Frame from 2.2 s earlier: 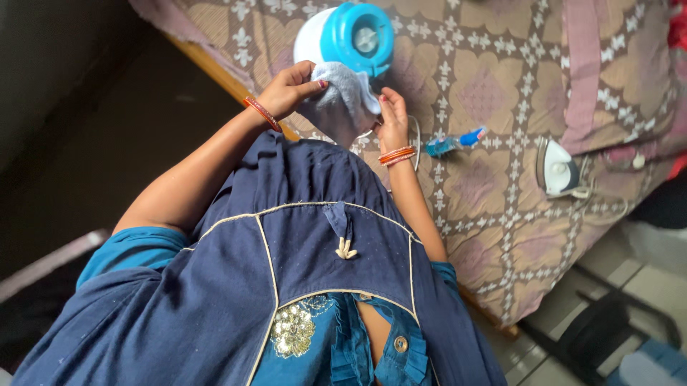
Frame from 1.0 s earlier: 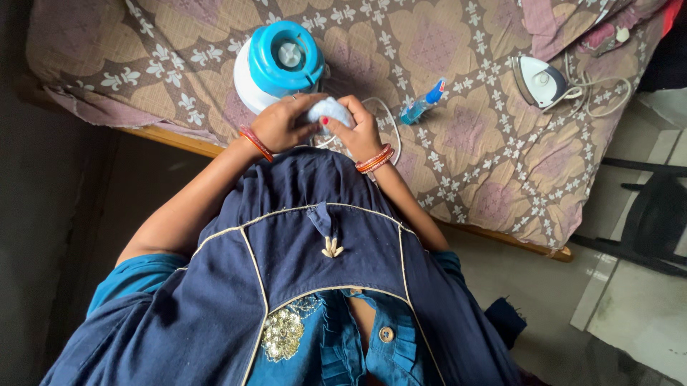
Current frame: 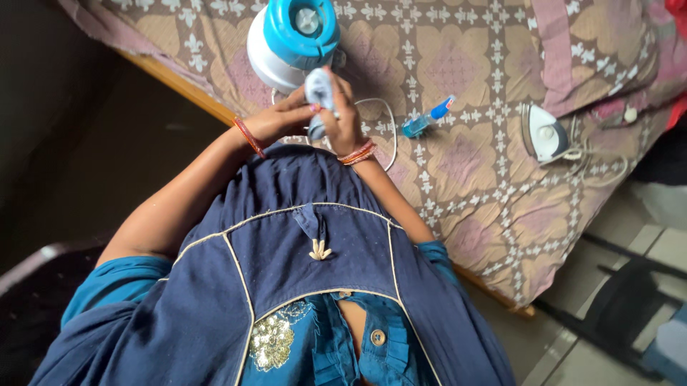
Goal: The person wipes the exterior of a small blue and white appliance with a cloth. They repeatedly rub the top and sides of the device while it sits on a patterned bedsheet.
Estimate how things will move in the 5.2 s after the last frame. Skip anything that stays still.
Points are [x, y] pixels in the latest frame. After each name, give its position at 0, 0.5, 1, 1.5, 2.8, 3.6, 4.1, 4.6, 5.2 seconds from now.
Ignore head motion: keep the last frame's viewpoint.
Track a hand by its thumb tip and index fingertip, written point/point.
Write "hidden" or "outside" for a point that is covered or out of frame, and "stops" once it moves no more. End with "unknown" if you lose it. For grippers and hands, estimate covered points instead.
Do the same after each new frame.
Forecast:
light blue cloth: [319, 96] [363, 73] [336, 72] [322, 74] [322, 70] [291, 16] [314, 58] [334, 71] [305, 48]
blue and white mixer base: [293, 39] [293, 39] [293, 47] [276, 36] [280, 46] [278, 39] [288, 46] [295, 46] [287, 40]
left hand: [311, 108]/[322, 85] [307, 95]/[297, 75] [304, 99]/[292, 65] [306, 116]/[297, 58] stops
right hand: [327, 107]/[332, 70] [364, 80]/[372, 57] [342, 84]/[342, 56] [330, 85]/[321, 69] [333, 83]/[318, 69] [296, 28]/[289, 16] [325, 72]/[308, 58] [344, 80]/[329, 68] [308, 55]/[297, 42]

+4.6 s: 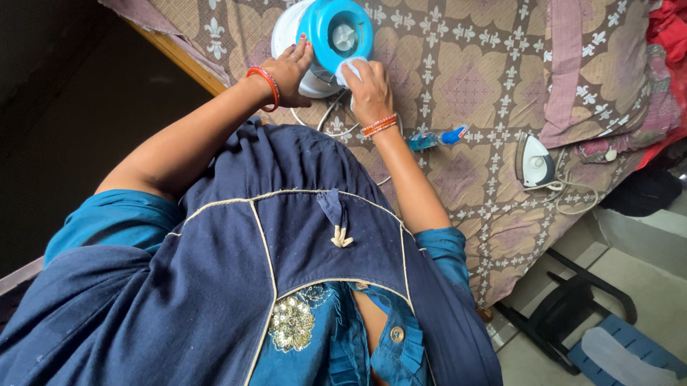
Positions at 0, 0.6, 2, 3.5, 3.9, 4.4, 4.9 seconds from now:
light blue cloth: [348, 71] [323, 41] [324, 13] [366, 42] [344, 4] [322, 19] [364, 6]
left hand: [308, 106]/[308, 43] [305, 109]/[309, 48] [300, 106]/[324, 56] stops
right hand: [355, 82]/[344, 67] [324, 49]/[316, 34] [332, 18]/[323, 10] [377, 47]/[374, 35] [354, 3]/[347, 1] [327, 9]/[326, 10] [375, 8]/[369, 5]

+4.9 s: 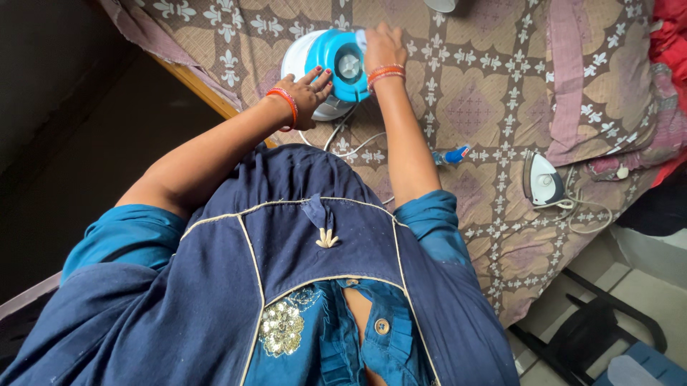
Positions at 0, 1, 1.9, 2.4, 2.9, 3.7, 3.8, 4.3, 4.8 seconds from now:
light blue cloth: [362, 40] [336, 39] [350, 40] [370, 74] [358, 105] [376, 91] [374, 91] [349, 105] [338, 60]
right hand: [372, 41]/[366, 39] [343, 39]/[341, 36] [362, 39]/[355, 32] [379, 78]/[376, 70] [364, 110]/[365, 97] [382, 85]/[382, 78] [380, 88]/[380, 81] [356, 104]/[351, 94] [347, 63]/[346, 46]

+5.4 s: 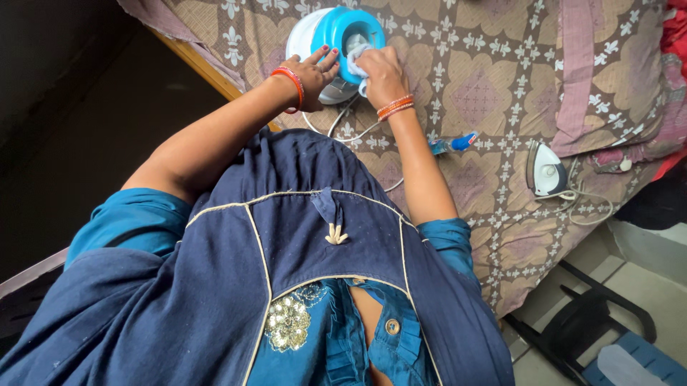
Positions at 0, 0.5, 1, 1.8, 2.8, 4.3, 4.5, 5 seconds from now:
light blue cloth: [359, 60] [358, 50] [391, 74] [371, 91] [303, 24] [324, 26] [328, 26] [347, 25]
blue and white mixer base: [336, 49] [333, 48] [334, 49] [320, 40] [318, 30] [323, 53] stops
left hand: [316, 110]/[336, 66] [314, 108]/[335, 63] [315, 106]/[333, 62] [327, 47]/[291, 39] [328, 42]/[287, 24] [327, 82]/[286, 45] [325, 85]/[287, 49] [323, 88]/[290, 54]
right hand: [370, 69]/[356, 61] [373, 63]/[363, 45] [396, 74]/[398, 61] [375, 93]/[379, 78] [310, 24]/[302, 18] [330, 19]/[318, 15] [337, 17]/[323, 14] [352, 19]/[341, 14]

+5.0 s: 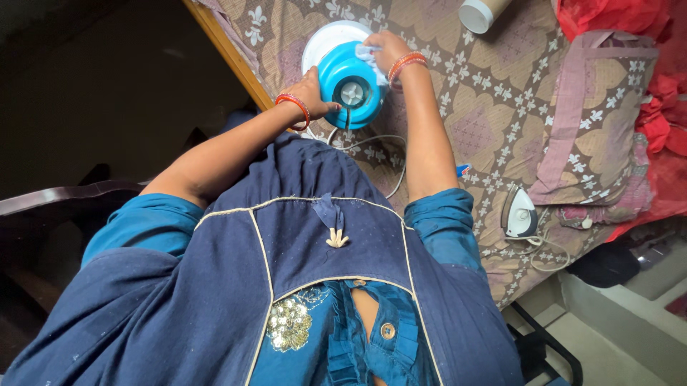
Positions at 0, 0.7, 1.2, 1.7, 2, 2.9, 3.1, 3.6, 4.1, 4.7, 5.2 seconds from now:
light blue cloth: [369, 57] [360, 47] [329, 59] [368, 58] [339, 50] [376, 81] [379, 87] [376, 117] [373, 89] [371, 80] [373, 129]
blue and white mixer base: [345, 75] [340, 74] [333, 75] [335, 76] [335, 79] [348, 89] [348, 90] [342, 88] [345, 85] [347, 87] [344, 97]
left hand: [338, 109]/[312, 72] [338, 105]/[311, 71] [338, 104]/[309, 70] [337, 100]/[312, 70] [342, 106]/[311, 73] [340, 124]/[317, 72] [337, 126]/[316, 77] [328, 119]/[323, 58] [329, 104]/[327, 56] [332, 108]/[331, 58] [325, 110]/[325, 60]
right hand: [375, 53]/[366, 46] [362, 48]/[360, 43] [335, 60]/[329, 58] [330, 78]/[324, 77] [340, 59]/[337, 59] [377, 77]/[370, 68] [381, 83]/[375, 73] [379, 106]/[376, 95] [376, 82]/[373, 74] [369, 76]/[369, 69] [374, 122]/[372, 112]

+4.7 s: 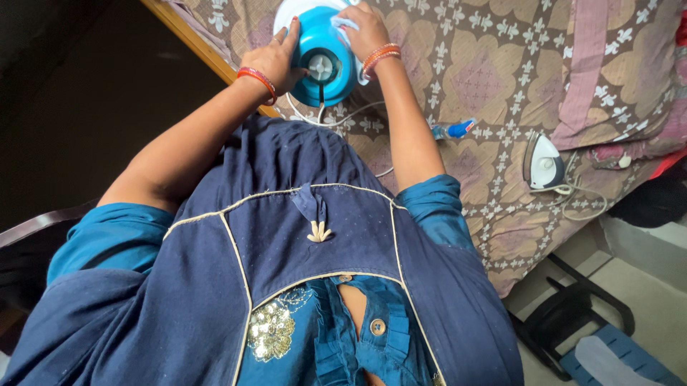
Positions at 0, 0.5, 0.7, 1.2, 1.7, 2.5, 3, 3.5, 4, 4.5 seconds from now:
light blue cloth: [346, 32] [358, 90] [349, 106] [357, 84] [352, 50] [337, 108] [350, 131] [372, 111] [352, 83] [344, 113]
blue and white mixer base: [318, 47] [318, 59] [318, 60] [320, 61] [320, 59] [314, 71] [311, 71] [314, 69] [313, 66] [313, 56]
left hand: [305, 75]/[293, 16] [300, 79]/[287, 20] [299, 78]/[285, 21] [300, 77]/[287, 22] [303, 79]/[290, 22] [297, 72]/[283, 49] [294, 69]/[283, 47] [292, 75]/[279, 42] [292, 74]/[280, 38] [292, 75]/[276, 19]
right hand: [343, 28]/[341, 20] [357, 81]/[354, 70] [350, 99]/[346, 92] [359, 78]/[354, 72] [355, 54]/[351, 48] [340, 108]/[331, 99] [354, 114]/[354, 104] [388, 93]/[372, 86] [354, 78]/[352, 60] [347, 107]/[344, 94]

